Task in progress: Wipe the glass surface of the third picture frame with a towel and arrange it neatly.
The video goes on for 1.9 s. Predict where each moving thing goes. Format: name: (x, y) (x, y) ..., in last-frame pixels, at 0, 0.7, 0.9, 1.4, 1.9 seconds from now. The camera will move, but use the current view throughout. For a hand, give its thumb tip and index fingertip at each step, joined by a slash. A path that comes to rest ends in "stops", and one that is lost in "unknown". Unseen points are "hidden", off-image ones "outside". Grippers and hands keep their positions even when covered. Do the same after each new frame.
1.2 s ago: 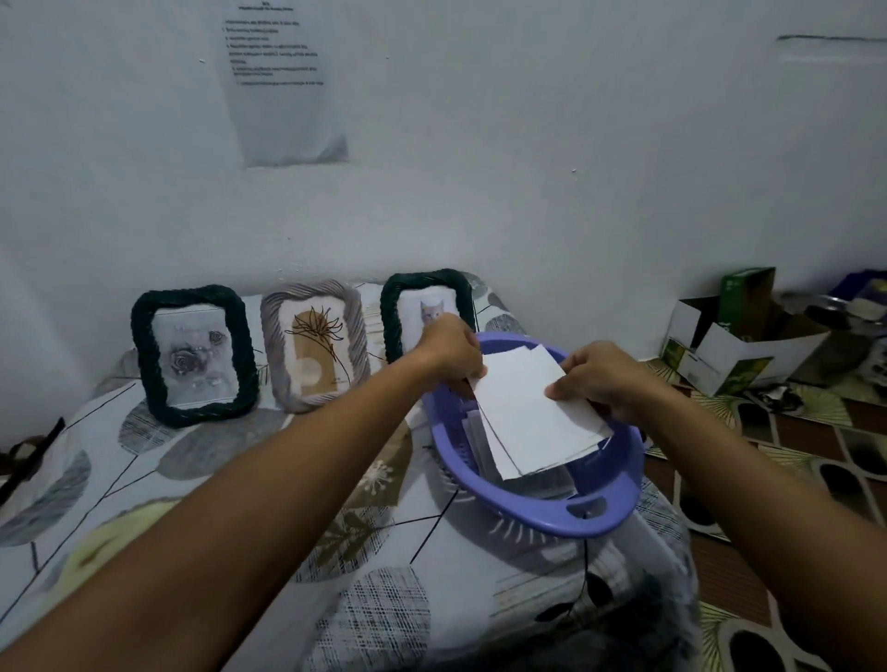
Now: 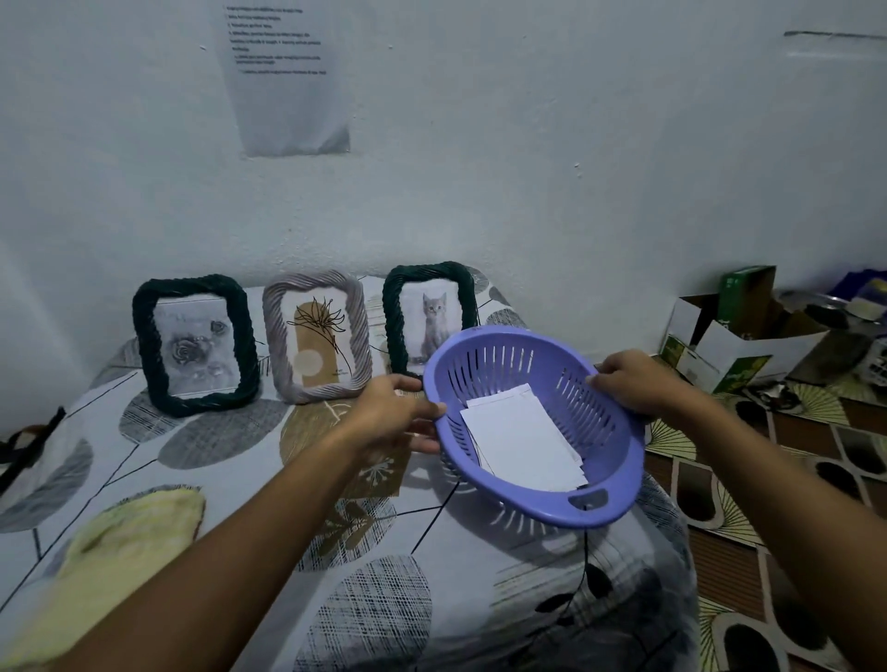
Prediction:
left hand: (441, 412)/(432, 389) (449, 414)/(440, 390) (448, 412)/(441, 391) (297, 415)/(298, 401) (87, 559)/(62, 552)
right hand: (591, 378)/(596, 390) (603, 386)/(604, 396) (603, 386)/(604, 396) (547, 343)/(544, 330) (208, 539)/(198, 552)

